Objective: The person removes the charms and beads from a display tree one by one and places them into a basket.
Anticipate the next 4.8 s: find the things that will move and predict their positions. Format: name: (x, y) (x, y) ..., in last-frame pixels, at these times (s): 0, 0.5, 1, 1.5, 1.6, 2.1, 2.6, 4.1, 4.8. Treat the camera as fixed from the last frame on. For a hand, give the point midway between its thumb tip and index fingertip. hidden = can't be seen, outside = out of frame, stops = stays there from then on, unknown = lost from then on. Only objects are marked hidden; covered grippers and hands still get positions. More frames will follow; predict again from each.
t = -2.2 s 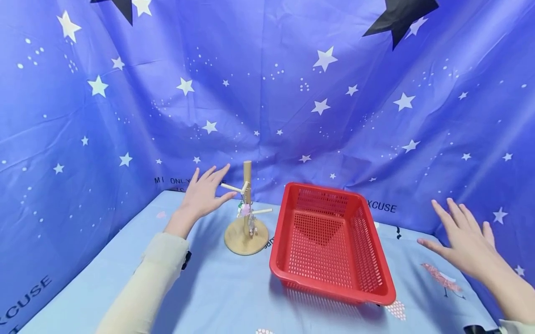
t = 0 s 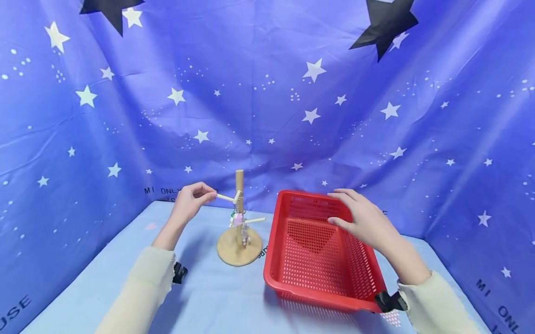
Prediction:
pink charm keychain: (237, 218) (237, 218) (237, 218) (238, 218) (237, 217) (237, 216) (236, 219) (260, 222) (279, 216)
right hand: (334, 208) (297, 202) (265, 201) (247, 197) (246, 197) (245, 196) (243, 199) (268, 202) (290, 200)

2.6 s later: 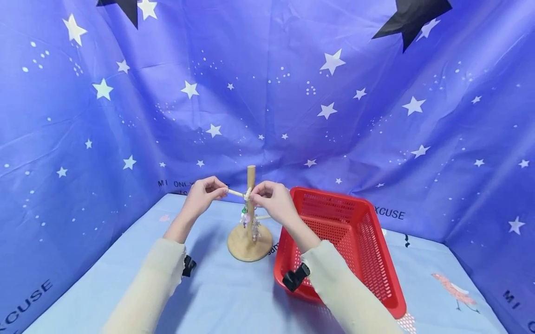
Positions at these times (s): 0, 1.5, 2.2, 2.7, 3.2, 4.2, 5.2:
pink charm keychain: (247, 216) (272, 220) (290, 214) (305, 217) (309, 230) (312, 235) (312, 237)
right hand: (254, 196) (280, 200) (303, 198) (319, 202) (323, 215) (327, 224) (328, 208)

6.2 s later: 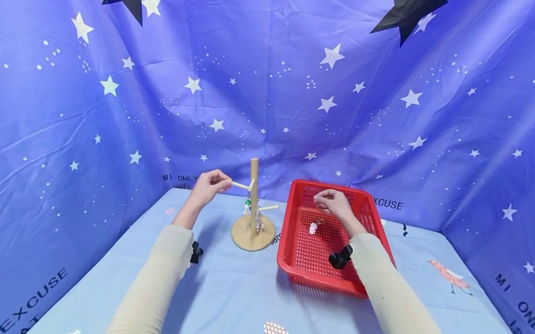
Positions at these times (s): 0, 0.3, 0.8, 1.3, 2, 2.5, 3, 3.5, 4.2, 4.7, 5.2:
pale pink bead bracelet: (258, 221) (258, 221) (258, 221) (258, 221) (258, 221) (258, 218) (264, 217) (270, 215) (285, 202) (305, 195) (320, 202)
right hand: (320, 198) (316, 198) (306, 198) (292, 196) (265, 202) (264, 208) (267, 207) (276, 206) (292, 191) (314, 185) (330, 192)

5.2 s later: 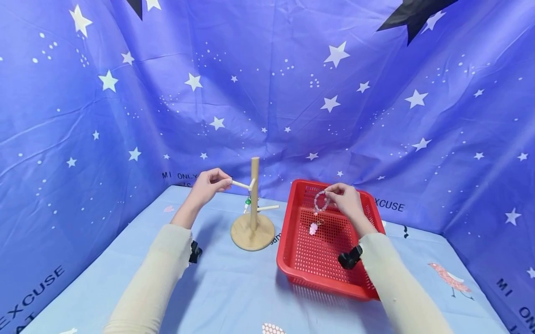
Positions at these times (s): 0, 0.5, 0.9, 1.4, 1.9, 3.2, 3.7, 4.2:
pale pink bead bracelet: (321, 202) (325, 212) (324, 224) (325, 227) stops
left hand: (234, 180) (234, 180) (234, 180) (234, 179) (234, 179) (236, 180) (242, 188) (248, 197)
right hand: (331, 193) (334, 203) (333, 215) (336, 221) (338, 223) (329, 206) (315, 203) (298, 204)

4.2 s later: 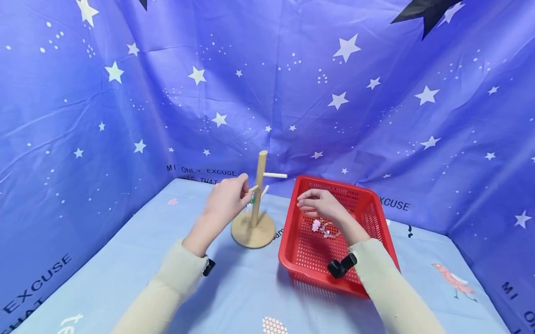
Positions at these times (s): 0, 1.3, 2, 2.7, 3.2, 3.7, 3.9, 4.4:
green bell charm keychain: (252, 201) (252, 201) (256, 206) (257, 210) (258, 215) (260, 218) (262, 218) (266, 219)
left hand: (251, 193) (244, 189) (240, 193) stops
right hand: (302, 202) (269, 195) (265, 193) (264, 194) (266, 200) (268, 203) (269, 204) (276, 207)

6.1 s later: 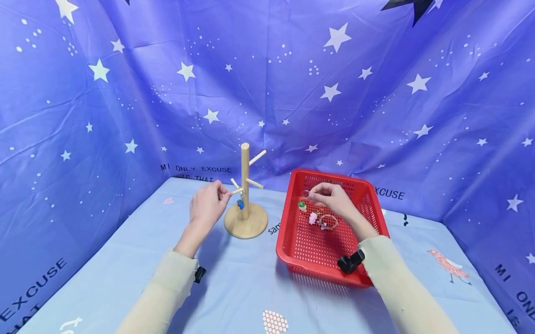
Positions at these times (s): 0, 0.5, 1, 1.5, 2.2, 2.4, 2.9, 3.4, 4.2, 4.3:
green bell charm keychain: (302, 205) (302, 215) stops
left hand: (232, 195) (234, 196) (229, 186) (236, 185) (236, 183) (235, 182) (232, 186) (230, 191) stops
right hand: (315, 196) (312, 205) (312, 210) (315, 207) (307, 195) (299, 194) (272, 198) (258, 195) (250, 195) (250, 195)

